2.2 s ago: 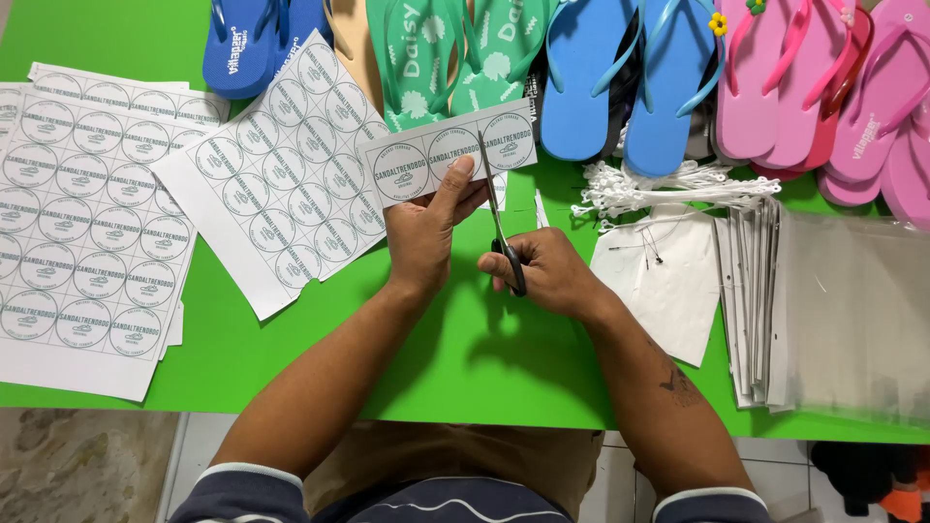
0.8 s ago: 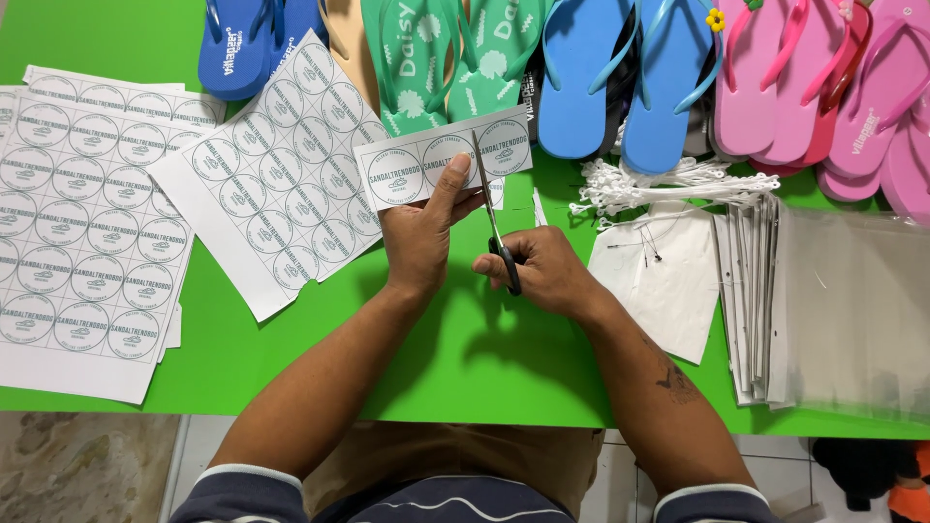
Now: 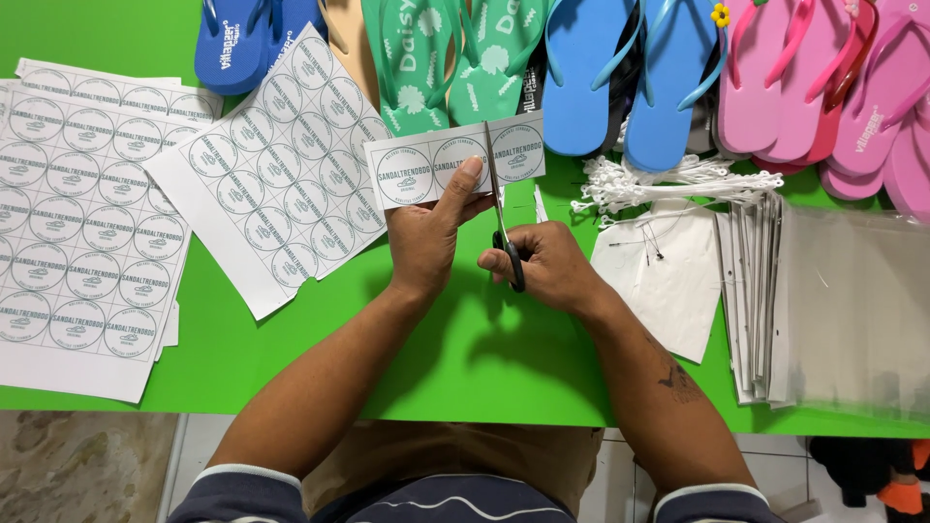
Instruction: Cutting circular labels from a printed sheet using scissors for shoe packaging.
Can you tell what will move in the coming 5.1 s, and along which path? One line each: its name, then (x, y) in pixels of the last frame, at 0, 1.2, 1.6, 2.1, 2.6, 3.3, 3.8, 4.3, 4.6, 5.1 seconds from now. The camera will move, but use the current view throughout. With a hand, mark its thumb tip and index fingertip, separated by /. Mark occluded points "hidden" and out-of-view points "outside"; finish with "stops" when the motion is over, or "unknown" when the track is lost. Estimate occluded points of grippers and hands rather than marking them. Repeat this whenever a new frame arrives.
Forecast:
black-handled scissors: (500, 221) (511, 211) (665, 164) (665, 165) (629, 161) (627, 159) (636, 161) (667, 173) (650, 174) (633, 178)
strip of printed labels: (453, 160) (340, 130) (470, 189) (460, 243) stops
single square label with round logo: hidden (432, 110) (548, 176) (563, 157) (544, 155) (543, 156) (546, 154) (541, 189) (531, 174) (522, 175)
left hand: (483, 164)/(465, 148) (408, 131)/(391, 128) (515, 189)/(497, 187) (594, 283)/(582, 346) (598, 329)/(568, 369) (601, 335)/(565, 372) (574, 294)/(560, 330) (539, 217)/(530, 213) (514, 183)/(507, 190) (522, 186)/(515, 191)
right hand: (477, 254)/(497, 280) (484, 250)/(500, 269) (573, 168)/(608, 166) (588, 152)/(624, 160) (568, 151)/(601, 157) (561, 149)/(598, 157) (566, 151)/(604, 155) (565, 177)/(602, 173) (557, 180)/(590, 173) (544, 183)/(579, 176)

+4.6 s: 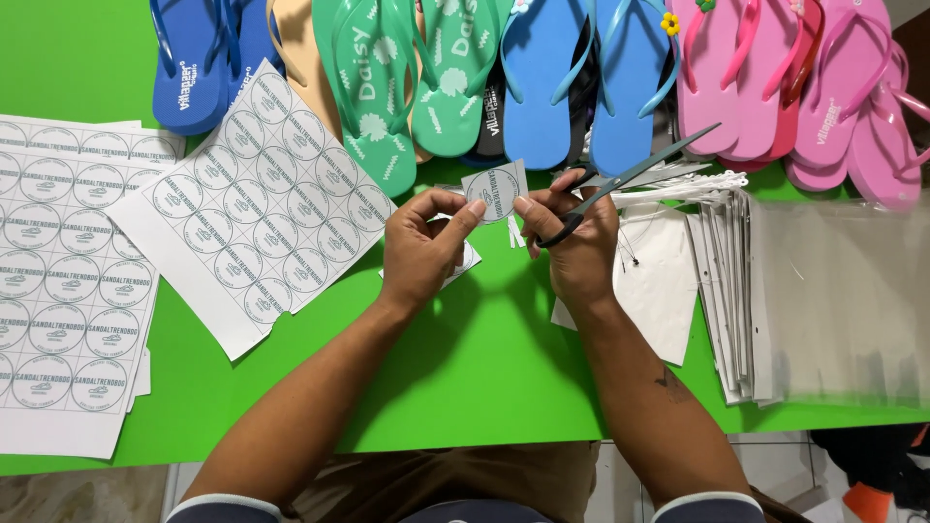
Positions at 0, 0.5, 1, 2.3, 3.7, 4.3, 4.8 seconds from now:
black-handled scissors: (612, 185) (596, 189) (584, 193) (541, 228) (538, 229) (536, 227) (529, 232)
single square label with round logo: (496, 192) (486, 193) (489, 166) (517, 151) (513, 152) (511, 152) (497, 161)
left hand: (478, 203)/(473, 209) (488, 204)/(482, 209) (486, 176)/(482, 189) (520, 158)/(512, 174) (513, 160)/(506, 174) (511, 159)/(505, 173) (509, 148)/(505, 156)
right hand: (521, 196)/(555, 186) (509, 200)/(544, 190) (547, 232)/(519, 229) (517, 265)/(521, 285) (512, 261)/(521, 289) (512, 261)/(522, 291) (505, 268)/(518, 293)

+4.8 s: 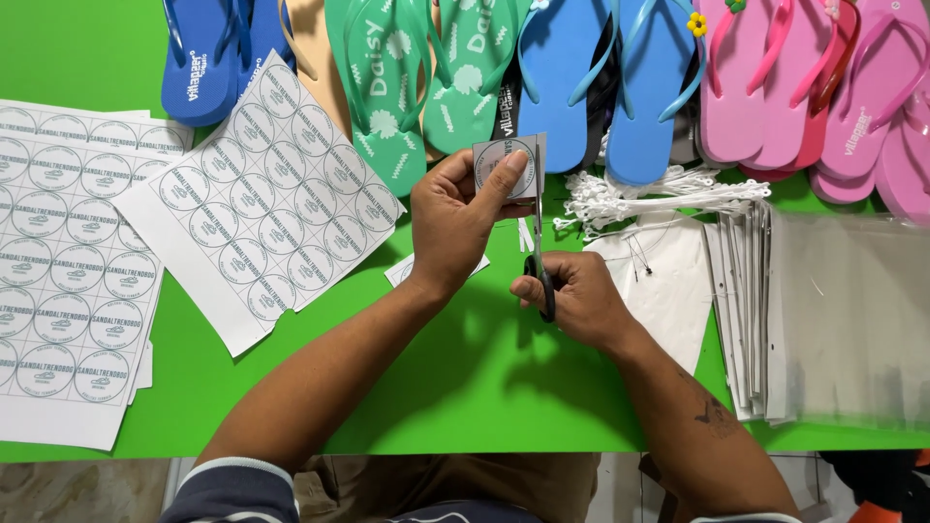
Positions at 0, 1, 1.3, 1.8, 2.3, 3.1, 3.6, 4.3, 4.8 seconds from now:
black-handled scissors: (538, 240) (535, 240) (536, 240) (538, 239) (540, 238) (652, 220) (662, 216) (596, 210) (546, 231)
single square label with round logo: (507, 167) (506, 170) (506, 172) (509, 175) (511, 179) (534, 213) (537, 218) (526, 161) (520, 159)
left hand: (520, 154)/(515, 162) (517, 157)/(513, 164) (520, 157)/(515, 166) (522, 161)/(517, 167) (523, 169)/(519, 175) (550, 210)/(540, 213) (551, 215)/(539, 204) (533, 171)/(526, 179) (523, 167)/(518, 177)
right hand: (511, 276)/(524, 301) (509, 276)/(522, 302) (510, 276)/(522, 302) (510, 274)/(524, 300) (511, 274)/(523, 298) (567, 223)/(587, 212) (572, 216)/(609, 207) (564, 232)/(535, 237) (523, 264)/(519, 292)

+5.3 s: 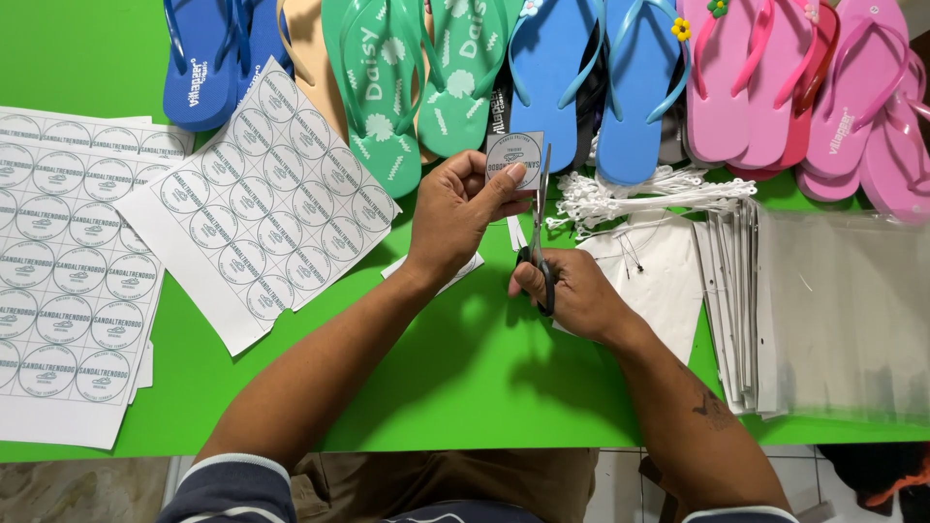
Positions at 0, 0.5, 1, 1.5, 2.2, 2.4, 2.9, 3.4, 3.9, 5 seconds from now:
black-handled scissors: (538, 230) (536, 229) (535, 227) (534, 226) (671, 217) (659, 206) (638, 207) (543, 230) (537, 229) (535, 231)
single square label with round logo: (514, 161) (513, 162) (512, 160) (511, 160) (548, 224) (543, 211) (525, 183) (512, 164) stops
left hand: (519, 168)/(511, 179) (518, 167)/(511, 177) (515, 167)/(508, 177) (515, 166)/(508, 177) (553, 239)/(543, 239) (544, 217)/(533, 217) (539, 186)/(531, 191) (517, 170)/(511, 174) stops
right hand: (516, 261)/(514, 293) (515, 259)/(514, 295) (512, 259)/(514, 297) (512, 261)/(515, 297) (573, 205)/(608, 198) (571, 211)/(610, 203) (593, 210)/(568, 210) (518, 267)/(510, 282) (515, 268)/(512, 289) (513, 268)/(522, 295)

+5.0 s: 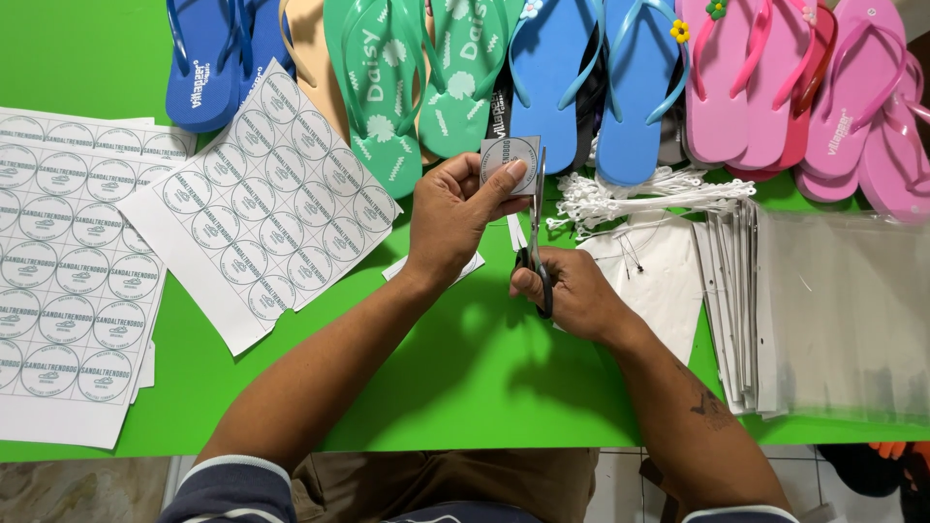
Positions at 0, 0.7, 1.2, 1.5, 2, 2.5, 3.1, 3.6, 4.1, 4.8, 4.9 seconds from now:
single square label with round logo: (510, 166) (509, 166) (508, 166) (507, 165) (505, 164) (503, 165) (494, 171) (493, 173) (496, 176) stops

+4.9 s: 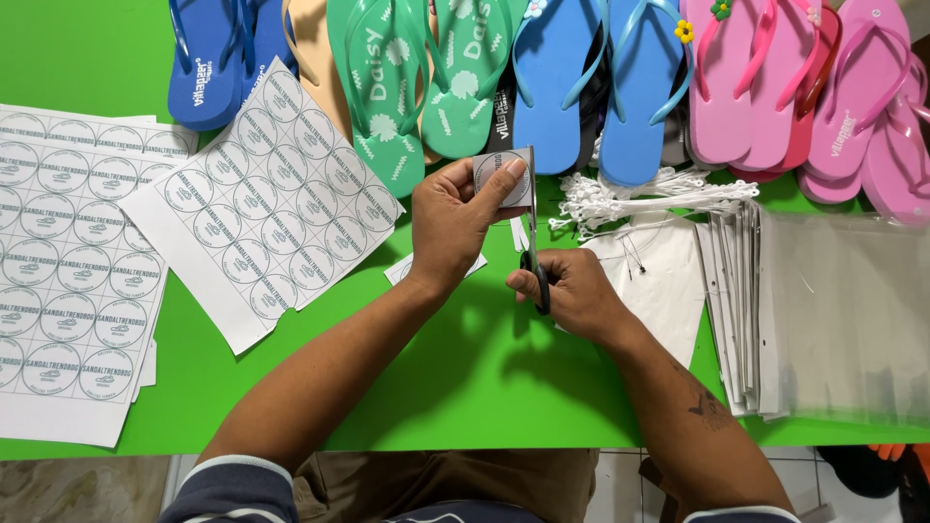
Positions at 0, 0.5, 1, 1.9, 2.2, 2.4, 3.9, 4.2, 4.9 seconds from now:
black-handled scissors: (533, 234) (532, 232) (654, 214) (703, 218) (689, 223) (676, 217) (624, 221) (623, 221) (612, 226)
single square label with round logo: (501, 177) (500, 177) (525, 213) (584, 183) (568, 188) (529, 127) (467, 200) (469, 202) (472, 210)
left hand: (517, 164)/(512, 167) (516, 162)/(510, 166) (548, 223)/(532, 169) (549, 197)/(541, 187) (551, 201)/(542, 190) (508, 143)/(506, 145) (449, 193)/(451, 208) (452, 197)/(452, 208) (452, 204)/(450, 213)
right hand: (506, 268)/(519, 296) (507, 270)/(519, 299) (563, 219)/(595, 206) (613, 193)/(647, 204) (594, 202)/(631, 210) (589, 203)/(621, 207) (545, 222)/(573, 219) stops

